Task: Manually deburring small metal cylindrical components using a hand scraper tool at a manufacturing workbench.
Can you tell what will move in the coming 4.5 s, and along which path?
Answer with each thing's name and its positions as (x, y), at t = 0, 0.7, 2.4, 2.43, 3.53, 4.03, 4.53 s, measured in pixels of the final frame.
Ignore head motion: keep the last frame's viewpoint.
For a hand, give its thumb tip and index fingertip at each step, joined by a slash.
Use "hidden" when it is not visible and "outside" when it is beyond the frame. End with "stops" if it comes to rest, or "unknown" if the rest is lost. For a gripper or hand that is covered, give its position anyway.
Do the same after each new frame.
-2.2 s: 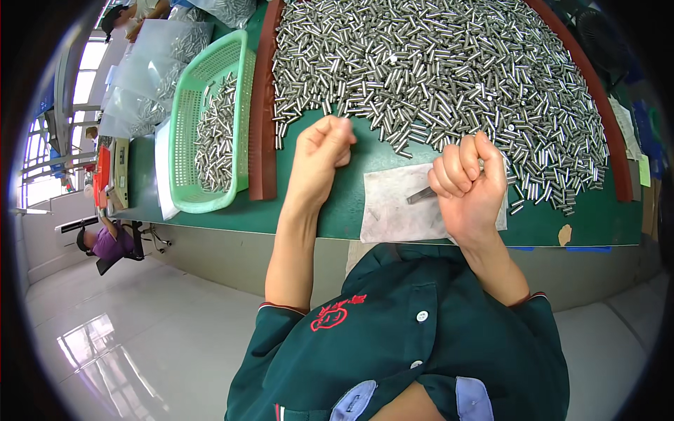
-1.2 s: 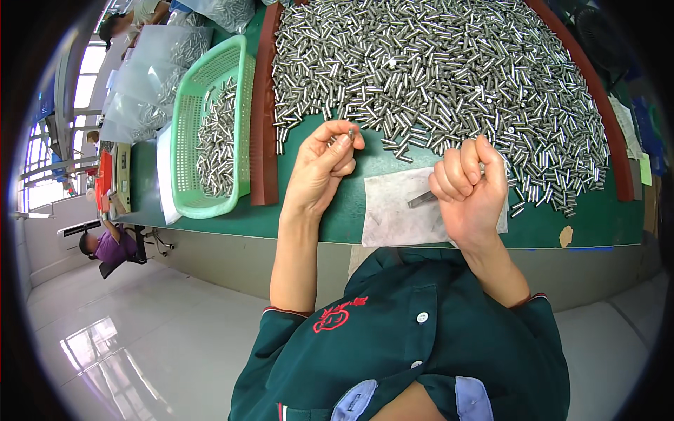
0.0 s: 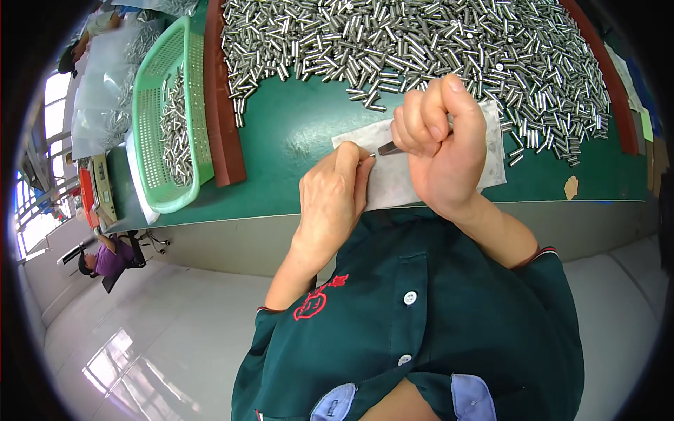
metal hand scraper: (391, 148) (384, 150) (415, 136) stops
small steel pin: hidden hidden hidden hidden (286, 77) (310, 88) (326, 99)
left hand: (365, 162)/(356, 162) (366, 161)/(356, 163) (284, 90)/(304, 104) (282, 86)/(303, 100) (272, 78)/(284, 77) (301, 91)/(310, 82) (325, 106)/(332, 108)
right hand: (451, 79)/(443, 133) (443, 81)/(435, 132) (492, 75)/(482, 124) (491, 76)/(482, 125) (496, 71)/(486, 117) (496, 70)/(489, 119) (495, 74)/(488, 123)

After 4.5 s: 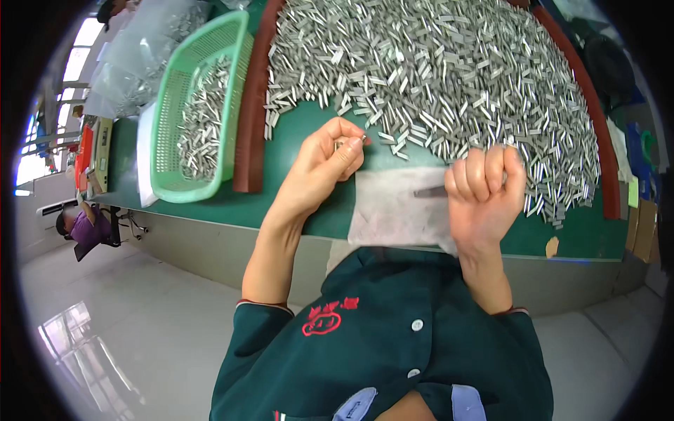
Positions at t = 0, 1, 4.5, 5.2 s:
metal hand scraper: (433, 193) (417, 201) (424, 195) (418, 204)
small steel pin: (362, 138) (393, 200) hidden hidden
small steel pin: hidden hidden (378, 160) (393, 203)
left hand: (361, 145)/(365, 147) (385, 205)/(376, 207) (366, 154)/(379, 159) (386, 208)/(376, 206)
right hand: (509, 150)/(495, 189) (479, 154)/(462, 197) (492, 152)/(476, 190) (476, 152)/(463, 195)

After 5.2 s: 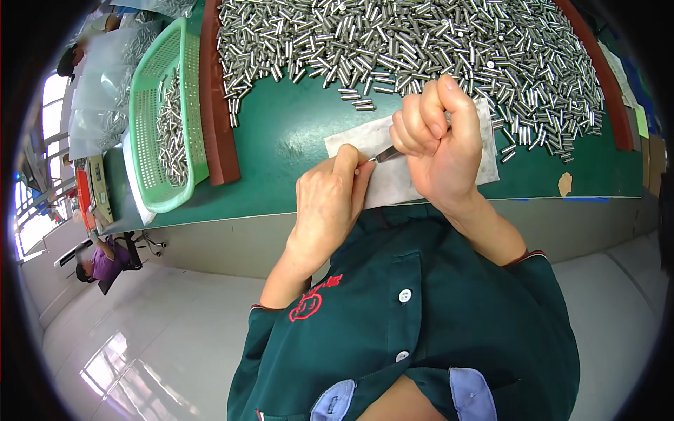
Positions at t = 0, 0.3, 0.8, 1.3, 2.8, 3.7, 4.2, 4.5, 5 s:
small steel pin: (372, 160) (371, 160) (372, 161) (345, 143) hidden hidden hidden hidden hidden
small steel pin: hidden hidden hidden hidden hidden hidden (332, 116) (331, 115) (356, 147)
left hand: (366, 166)/(354, 167) (366, 166)/(353, 168) (367, 165)/(355, 169) (336, 137)/(346, 140) (371, 119)/(364, 113) (351, 125)/(343, 122) (322, 121)/(320, 114) (325, 118)/(332, 107) (347, 155)/(348, 146)
right hand: (443, 80)/(441, 133) (441, 79)/(438, 131) (412, 106)/(412, 159) (426, 88)/(422, 143) unknown

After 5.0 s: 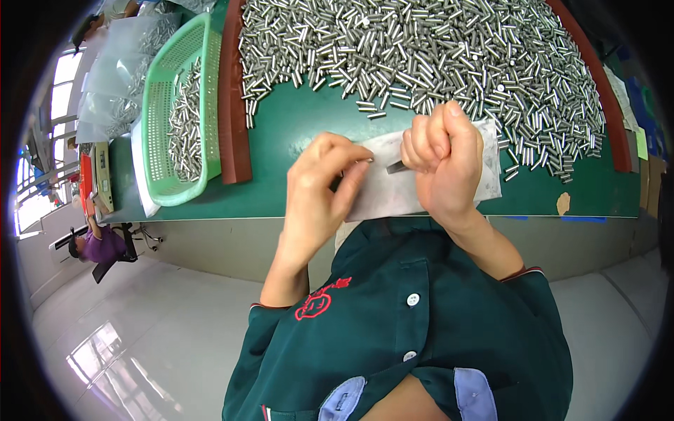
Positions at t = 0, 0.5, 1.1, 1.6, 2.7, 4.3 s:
small steel pin: (369, 160) (382, 173) (381, 173) (380, 170) (352, 138) hidden
small steel pin: hidden (377, 117) (377, 117) (377, 117) (377, 117) (356, 121)
left hand: (359, 167)/(361, 158) (370, 179)/(368, 178) (370, 179)/(366, 177) (367, 176)/(365, 174) (339, 136)/(361, 127) (350, 120)/(355, 116)
right hand: (451, 104)/(442, 151) (456, 107)/(448, 154) (454, 109)/(445, 158) (427, 115)/(421, 161) unknown

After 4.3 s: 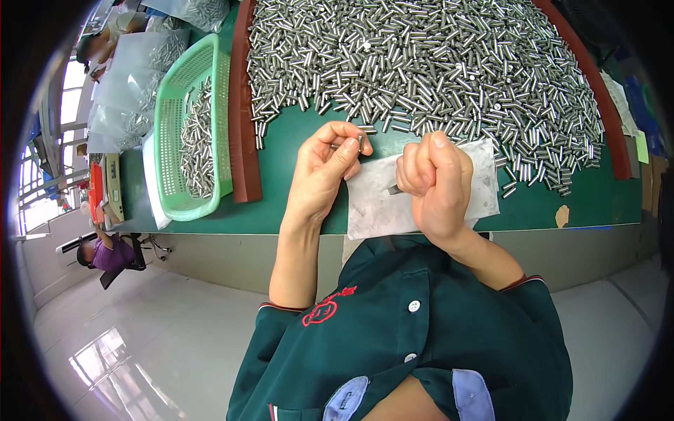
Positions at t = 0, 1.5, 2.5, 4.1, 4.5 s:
small steel pin: (360, 143) (385, 188) (385, 186) hidden hidden
left hand: (354, 141)/(359, 136) (375, 193)/(368, 192) (375, 189)/(369, 192) (373, 142)/(361, 140) (360, 141)/(345, 132)

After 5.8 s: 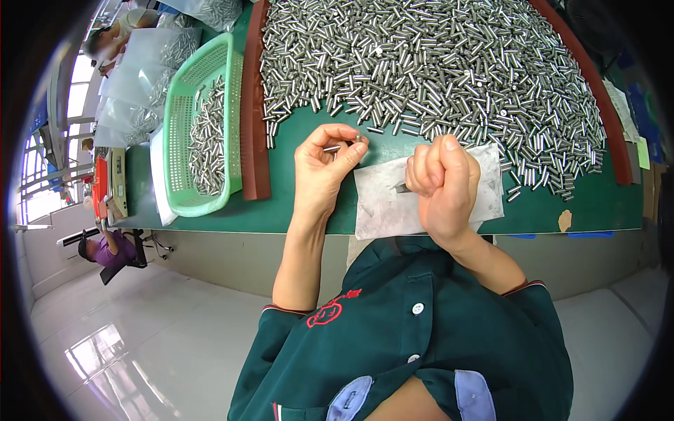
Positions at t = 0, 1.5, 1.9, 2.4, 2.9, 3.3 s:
small steel pin: (357, 139) (388, 195) (387, 196) (383, 189) (358, 149) hidden
left hand: (363, 146)/(354, 134) (382, 200)/(373, 201) (382, 201)/(373, 202) (376, 189)/(371, 190) (346, 147)/(365, 139) (368, 140)/(366, 133)

